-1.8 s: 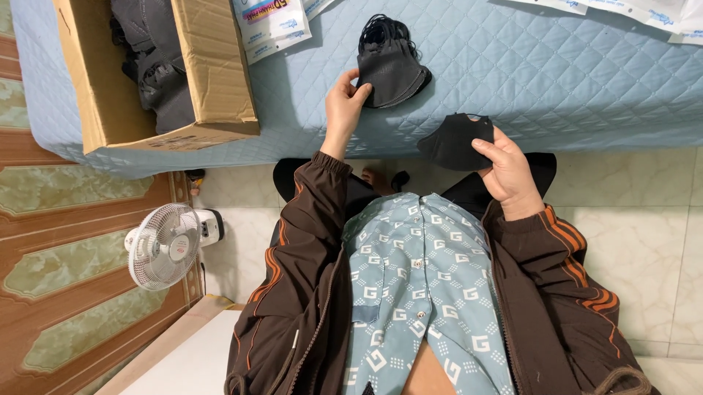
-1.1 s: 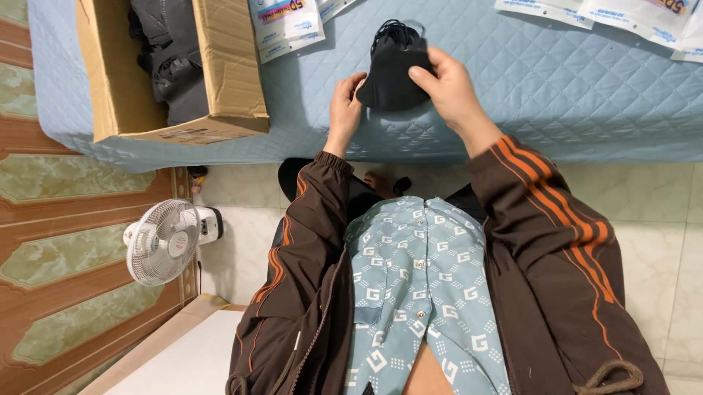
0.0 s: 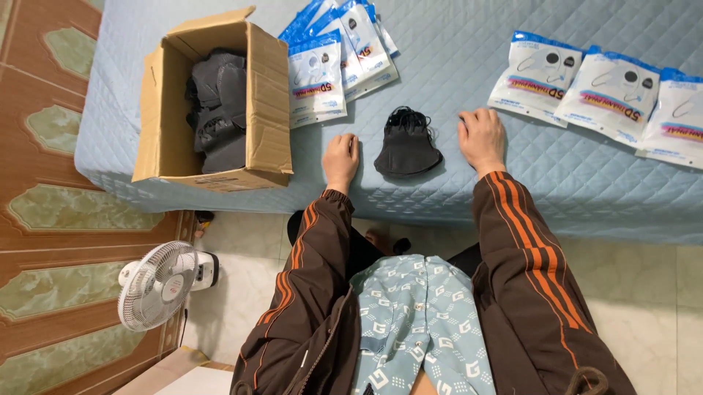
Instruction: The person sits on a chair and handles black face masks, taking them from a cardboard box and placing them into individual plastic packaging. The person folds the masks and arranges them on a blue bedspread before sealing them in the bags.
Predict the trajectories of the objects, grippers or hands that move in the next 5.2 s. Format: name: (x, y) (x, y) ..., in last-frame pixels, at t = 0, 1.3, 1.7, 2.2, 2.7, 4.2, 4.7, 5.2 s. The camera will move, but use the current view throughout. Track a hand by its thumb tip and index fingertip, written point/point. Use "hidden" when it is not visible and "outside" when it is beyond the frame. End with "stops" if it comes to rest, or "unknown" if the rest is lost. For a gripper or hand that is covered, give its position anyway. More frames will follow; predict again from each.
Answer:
stack of black face masks: (408, 147) (408, 147) (414, 150) (429, 143) (428, 152) (410, 161) (407, 160) (369, 141)
left hand: (356, 137)/(354, 137) (400, 147)/(386, 150) (406, 157)/(391, 148) (415, 161)/(389, 125) (427, 169)/(401, 131) (408, 172)/(400, 154) (404, 174)/(395, 161) (383, 155)/(364, 147)
right hand: (459, 122)/(461, 117) (439, 146)/(443, 137) (424, 156)/(435, 142) (427, 165)/(435, 141) (428, 166)/(438, 141) (422, 168)/(429, 147) (422, 166)/(430, 158) (420, 147)/(436, 115)

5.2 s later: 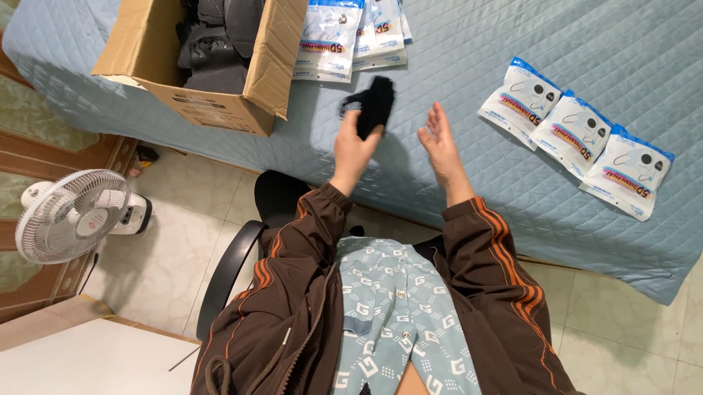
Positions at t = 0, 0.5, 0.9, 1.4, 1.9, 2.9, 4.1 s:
stack of black face masks: (373, 108) (410, 135) (402, 142) (401, 143) (357, 113) stops
white and blue plastic mask bag: (327, 39) (327, 39) (327, 39) (327, 39) (327, 39) (327, 36) (435, 116)
left hand: (381, 127)/(365, 113) (409, 150)/(399, 143) (406, 156)/(399, 133) (391, 159)/(393, 136) (356, 126)/(349, 110) (358, 129)/(355, 115) (354, 126)/(346, 111)
right hand: (418, 128)/(438, 104) (420, 134)/(426, 114) (413, 139)/(416, 124) (402, 156)/(411, 123) (405, 135)/(419, 110) (333, 90)/(325, 48) (418, 171)/(431, 142)

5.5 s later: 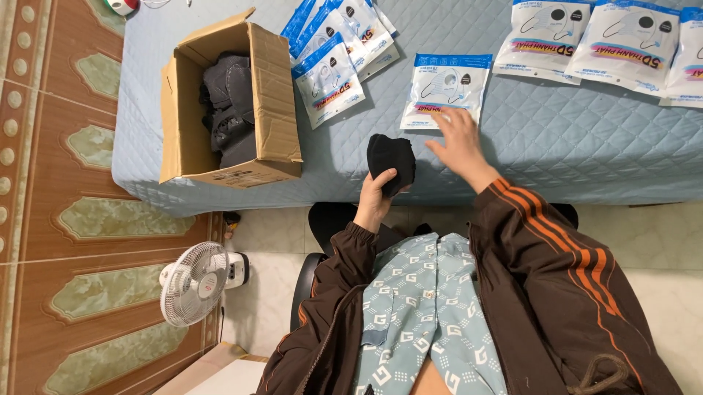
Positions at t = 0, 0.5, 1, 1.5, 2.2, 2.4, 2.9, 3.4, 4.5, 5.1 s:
stack of black face masks: (391, 163) (396, 165) (408, 166) (408, 170) (403, 174) (402, 175) (403, 181) (405, 184) (415, 164) hidden
white and blue plastic mask bag: (446, 92) (444, 91) (438, 111) (439, 115) (446, 121) (446, 122) (440, 130) (438, 133) (426, 136) (414, 151)
left hand: (398, 168)/(392, 158) (403, 170)/(395, 156) (405, 168)/(400, 150) (405, 171)/(399, 149) (408, 172)/(399, 162) (407, 175)/(396, 163) (408, 175)/(393, 159) (412, 181)/(401, 160) (409, 177)/(401, 159) (413, 174)/(408, 164)
right hand: (426, 140)/(431, 114) (444, 122)/(443, 118) (427, 148)/(425, 144) (426, 149)/(427, 145) (421, 154)/(428, 157) (418, 159)/(425, 162) (411, 169)/(419, 172) (412, 172)/(419, 173) (413, 173)/(419, 172) (396, 191)/(401, 188)

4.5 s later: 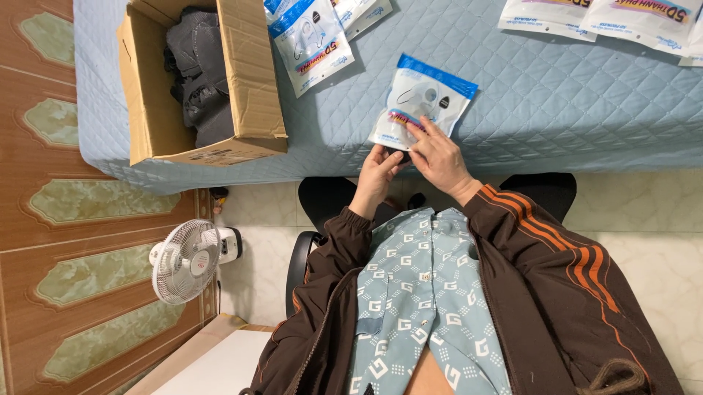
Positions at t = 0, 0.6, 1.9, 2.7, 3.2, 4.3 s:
white and blue plastic mask bag: (422, 106) (408, 123) (415, 109) (428, 104) (512, 46) outside
left hand: (403, 152)/(394, 131) (407, 148)/(401, 135) (389, 157)/(392, 148) (395, 133)/(396, 135) (387, 113)/(377, 93) (388, 112)/(379, 91)
right hand: (407, 149)/(413, 147) (389, 169)/(395, 166) (432, 133)/(432, 132) (440, 133)/(452, 129) (528, 75)/(534, 76) outside

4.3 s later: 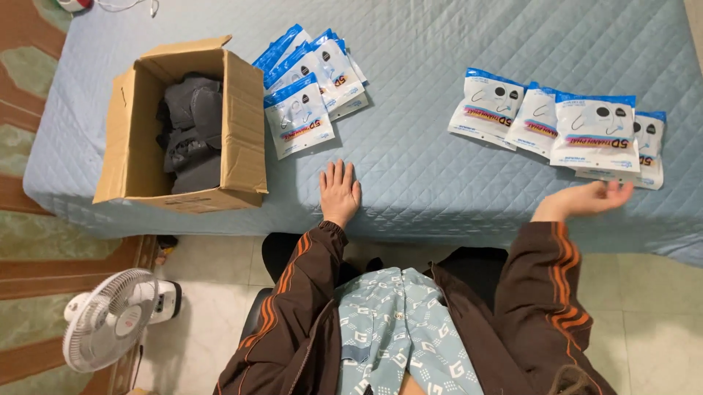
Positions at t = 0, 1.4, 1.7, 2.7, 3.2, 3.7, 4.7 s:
thick stack of black face masks: (207, 112) (207, 112) (207, 112) (210, 100) (199, 98) (240, 120) (324, 164)
left hand: (358, 180)/(351, 162) (342, 229)/(345, 217) (240, 149)/(236, 133) (223, 105)/(204, 100) (211, 107)/(189, 109) unknown
right hand: (613, 187)/(636, 185) (381, 155)/(403, 135) (383, 156)/(403, 136) (380, 153)/(400, 133) (379, 152)/(400, 132) (382, 155)/(402, 134) (395, 169)/(388, 170)

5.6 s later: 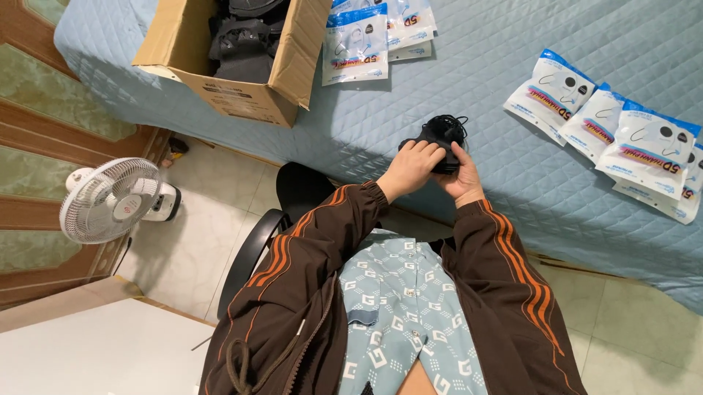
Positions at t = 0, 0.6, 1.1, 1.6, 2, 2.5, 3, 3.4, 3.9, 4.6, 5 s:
thick stack of black face masks: (438, 148) (458, 138) (448, 146) (444, 136) (446, 133) (453, 134) (450, 136) (455, 138) (449, 136) (446, 139) (444, 139)
left hand: (428, 172)/(441, 154) (445, 167)/(448, 144) (433, 144)/(428, 138) (428, 133)/(424, 126) (430, 133)/(424, 128) (447, 152)/(444, 150) (432, 101)/(431, 85) (451, 143)/(455, 141) (432, 120)/(446, 99) (444, 116)/(458, 95) (448, 96)/(444, 106)
right hand: (458, 143)/(438, 143) (481, 123)/(448, 122) (482, 130)/(446, 132) (480, 128)/(444, 129) (462, 145)/(447, 131) (456, 149)/(446, 133) (462, 141)/(442, 138) (463, 140)/(443, 140) (461, 143)/(440, 141) (459, 144)/(439, 143) (456, 148)/(439, 147)

